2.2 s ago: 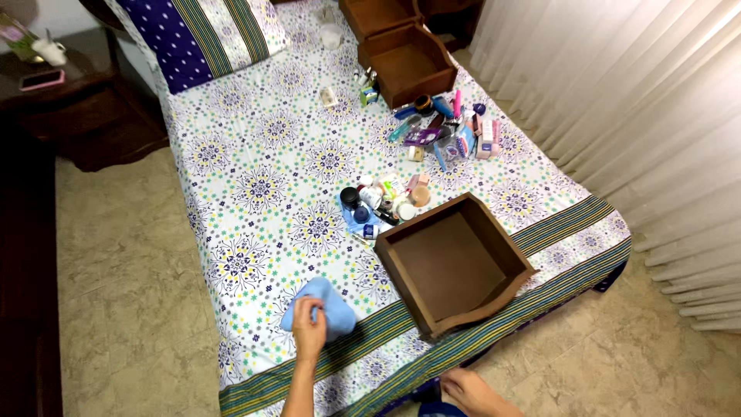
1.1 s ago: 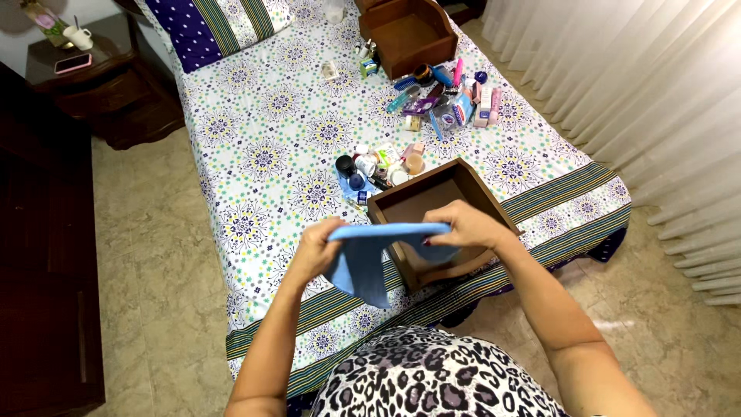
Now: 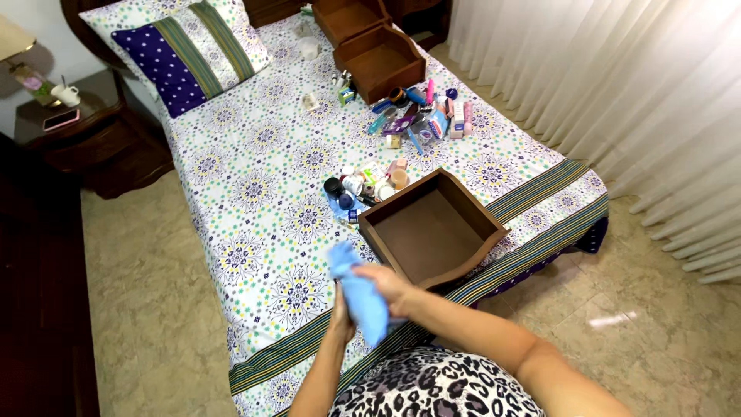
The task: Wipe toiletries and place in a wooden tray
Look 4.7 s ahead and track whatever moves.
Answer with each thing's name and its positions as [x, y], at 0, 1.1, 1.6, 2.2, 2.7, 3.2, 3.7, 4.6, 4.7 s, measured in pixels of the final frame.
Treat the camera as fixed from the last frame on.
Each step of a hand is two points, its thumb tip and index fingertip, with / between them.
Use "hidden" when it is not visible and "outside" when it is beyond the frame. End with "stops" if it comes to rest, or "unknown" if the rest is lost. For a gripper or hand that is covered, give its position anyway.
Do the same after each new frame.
light blue cloth: [360, 294] [414, 277] [408, 252] [437, 264] [461, 258] [470, 277] [522, 175] [483, 117] [488, 118]
dark wooden drawer tray: [432, 229] [432, 229] [432, 229] [432, 229] [432, 229] [432, 229] [441, 171] [434, 134] [435, 126]
left hand: [338, 272]/[351, 267] [396, 256]/[396, 255] [372, 249]/[404, 243] [407, 252]/[432, 249] [418, 277]/[426, 281] [399, 280]/[401, 284] [429, 210]/[416, 220] [417, 179]/[412, 189] [408, 170]/[403, 178]
right hand: [350, 268]/[351, 270] [413, 254]/[419, 247] [405, 258]/[423, 213] [426, 258]/[426, 243] [449, 252]/[454, 244] [462, 266]/[479, 262] [515, 166]/[529, 161] [475, 117]/[476, 112] [481, 115]/[482, 110]

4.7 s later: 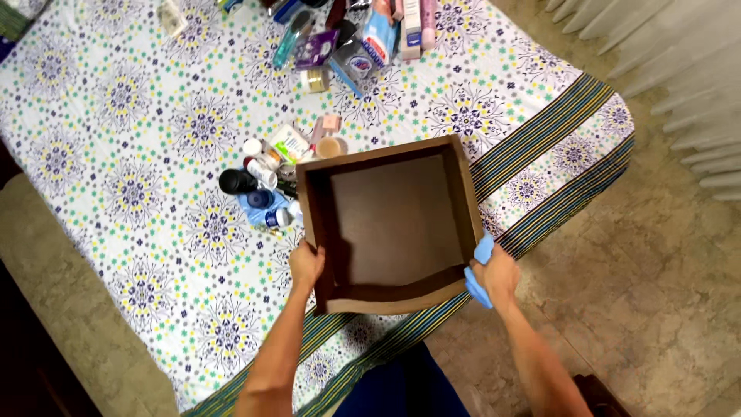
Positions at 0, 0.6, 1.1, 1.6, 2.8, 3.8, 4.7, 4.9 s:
light blue cloth: [479, 271] [458, 280] [453, 274] [456, 267] [453, 285] [421, 331] [425, 314] [365, 297]
dark wooden drawer tray: [391, 226] [395, 208] [393, 203] [396, 199] [387, 224] [384, 246] [368, 254] [363, 255]
left hand: [319, 246]/[310, 248] [323, 201]/[312, 196] [324, 199]/[311, 194] [321, 198]/[308, 189] [321, 204]/[316, 199] [328, 202]/[328, 192] [329, 206]/[328, 199] [328, 204]/[327, 191]
right hand: [472, 262]/[488, 254] [454, 268]/[473, 266] [448, 263]/[470, 259] [450, 259]/[469, 252] [444, 272]/[469, 270] [416, 317]/[440, 327] [412, 313]/[436, 326] [361, 297]/[377, 300]

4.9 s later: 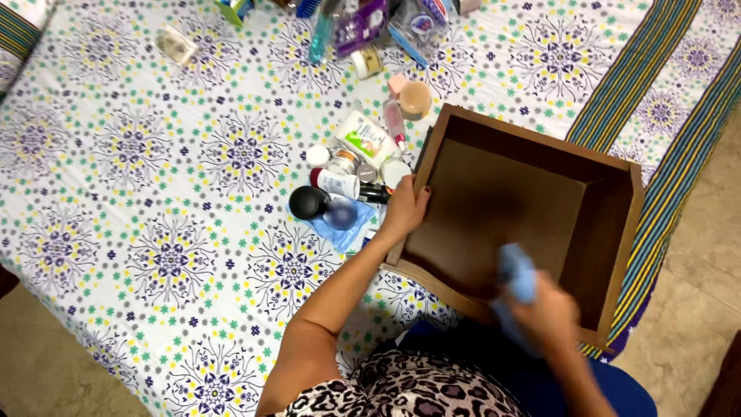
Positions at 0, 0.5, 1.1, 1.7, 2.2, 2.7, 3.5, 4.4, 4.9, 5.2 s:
light blue cloth: [516, 290] [497, 292] [500, 298] [498, 295] [503, 303] [614, 298] [655, 244] [632, 278] [657, 285] [622, 272]
blue cleansing wipes pack: [343, 222] [343, 222] [343, 222] [341, 224] [318, 236] [484, 248] [586, 226] [570, 248] [522, 213] [549, 202]
dark blue round jar: [340, 213] [333, 211] [307, 244] [316, 257] stops
left hand: [427, 187]/[415, 175] [348, 220]/[343, 204] [327, 248]/[319, 239] [325, 216]/[282, 217] [315, 234]/[303, 233] [468, 247]/[463, 224] [593, 244]/[617, 246] [545, 211]/[536, 197] [489, 203]/[488, 198] [524, 194]/[519, 166]
right hand: [513, 291]/[532, 288] [492, 297]/[509, 291] [490, 296]/[509, 292] [490, 295]/[510, 292] [494, 300]/[512, 298] [601, 310]/[618, 309] [624, 251]/[651, 224] [608, 269]/[642, 246] [649, 281]/[700, 278] [624, 279]/[645, 267]

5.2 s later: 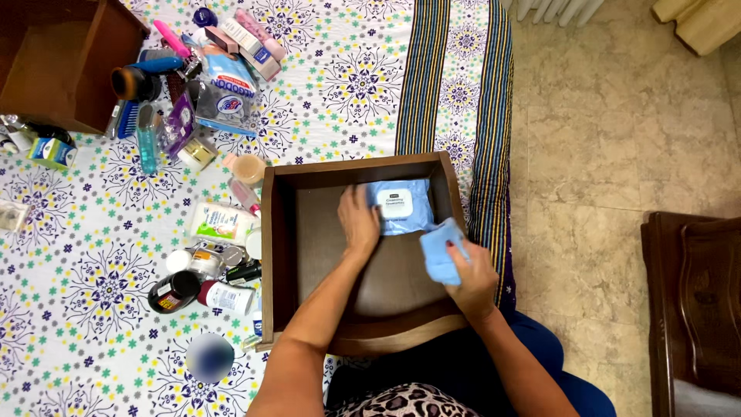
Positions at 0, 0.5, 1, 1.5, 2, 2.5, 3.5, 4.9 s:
light blue cloth: [443, 251] [430, 258] [428, 254] [425, 255] [424, 255] [413, 269] [403, 283] [417, 273]
white and green wipes pack: [223, 224] [223, 224] [223, 224] [223, 224] [223, 224] [223, 224] [222, 212] [395, 236]
left hand: [373, 209]/[357, 189] [423, 221]/[424, 199] [396, 228]/[394, 205] [341, 219]/[320, 199] [344, 212]/[316, 196] [362, 270]/[353, 256] [241, 212]/[208, 225] [396, 243]/[400, 238]
right hand: [451, 255]/[453, 241] [441, 264]/[427, 249] [445, 265]/[426, 247] [443, 264]/[425, 248] [439, 261]/[424, 248] [438, 288]/[412, 260] [414, 302]/[400, 268] [402, 273]/[422, 240]

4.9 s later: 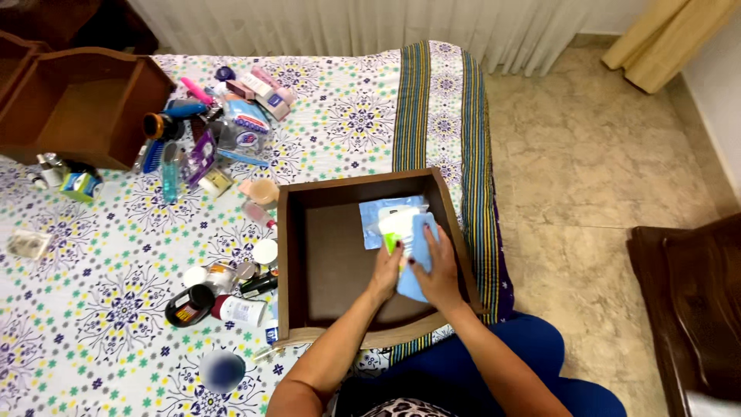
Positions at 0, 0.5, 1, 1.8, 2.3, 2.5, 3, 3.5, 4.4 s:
light blue cloth: [419, 257] [423, 251] [417, 254] [430, 246] [403, 256] [406, 276] [414, 265] [383, 285] [383, 280]
white and green wipes pack: [397, 231] [399, 226] [397, 228] [406, 257] [377, 239] [373, 240] [373, 230] [390, 224] [405, 208]
left hand: [399, 233]/[402, 233] [410, 238]/[410, 237] [404, 237]/[407, 239] [417, 263]/[404, 227] [387, 231]/[387, 232] [362, 230]/[366, 229] [377, 233]/[366, 228] [388, 227]/[391, 204] [396, 227]/[409, 202]
right hand: [406, 260]/[422, 227] [414, 256]/[429, 230] [412, 237]/[424, 212] [414, 241]/[428, 212] [391, 264]/[412, 225] [387, 274]/[411, 239] [413, 255]/[421, 255] [390, 295]/[385, 274] [392, 292]/[385, 271]

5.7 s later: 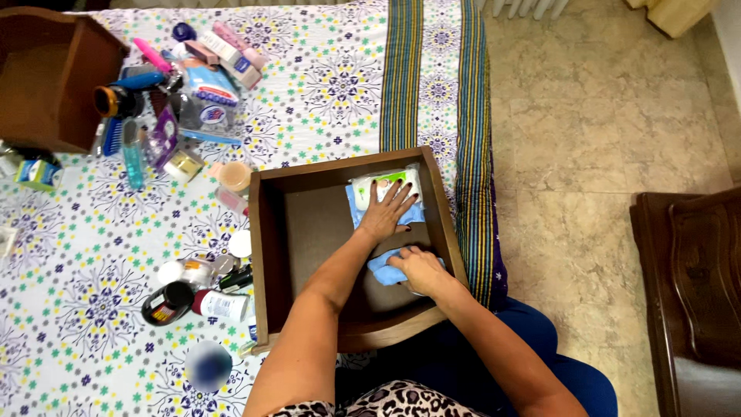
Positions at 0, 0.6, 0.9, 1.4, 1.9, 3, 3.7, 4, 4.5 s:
light blue cloth: [391, 266] [396, 269] [383, 274] [390, 281] [388, 286] [381, 276] [371, 284] [381, 291] [357, 286]
black jar: [168, 303] [168, 303] [168, 303] [168, 303] [169, 302] [361, 264] [358, 275] [371, 271] hidden
left hand: [408, 228]/[416, 196] [380, 281]/[377, 246] [344, 283]/[332, 263] [306, 295]/[300, 286] [191, 291]/[136, 311] [354, 251]/[361, 237] [357, 250]/[376, 253] [353, 247]/[380, 249] [361, 251]/[387, 256]
right hand: [401, 283]/[390, 263] [404, 283]/[394, 264] [392, 294]/[375, 267] [395, 292]/[384, 269] [392, 297]/[383, 272] [371, 294]/[366, 269] [356, 307]/[357, 285] [378, 293]/[385, 271] [341, 335]/[342, 293]

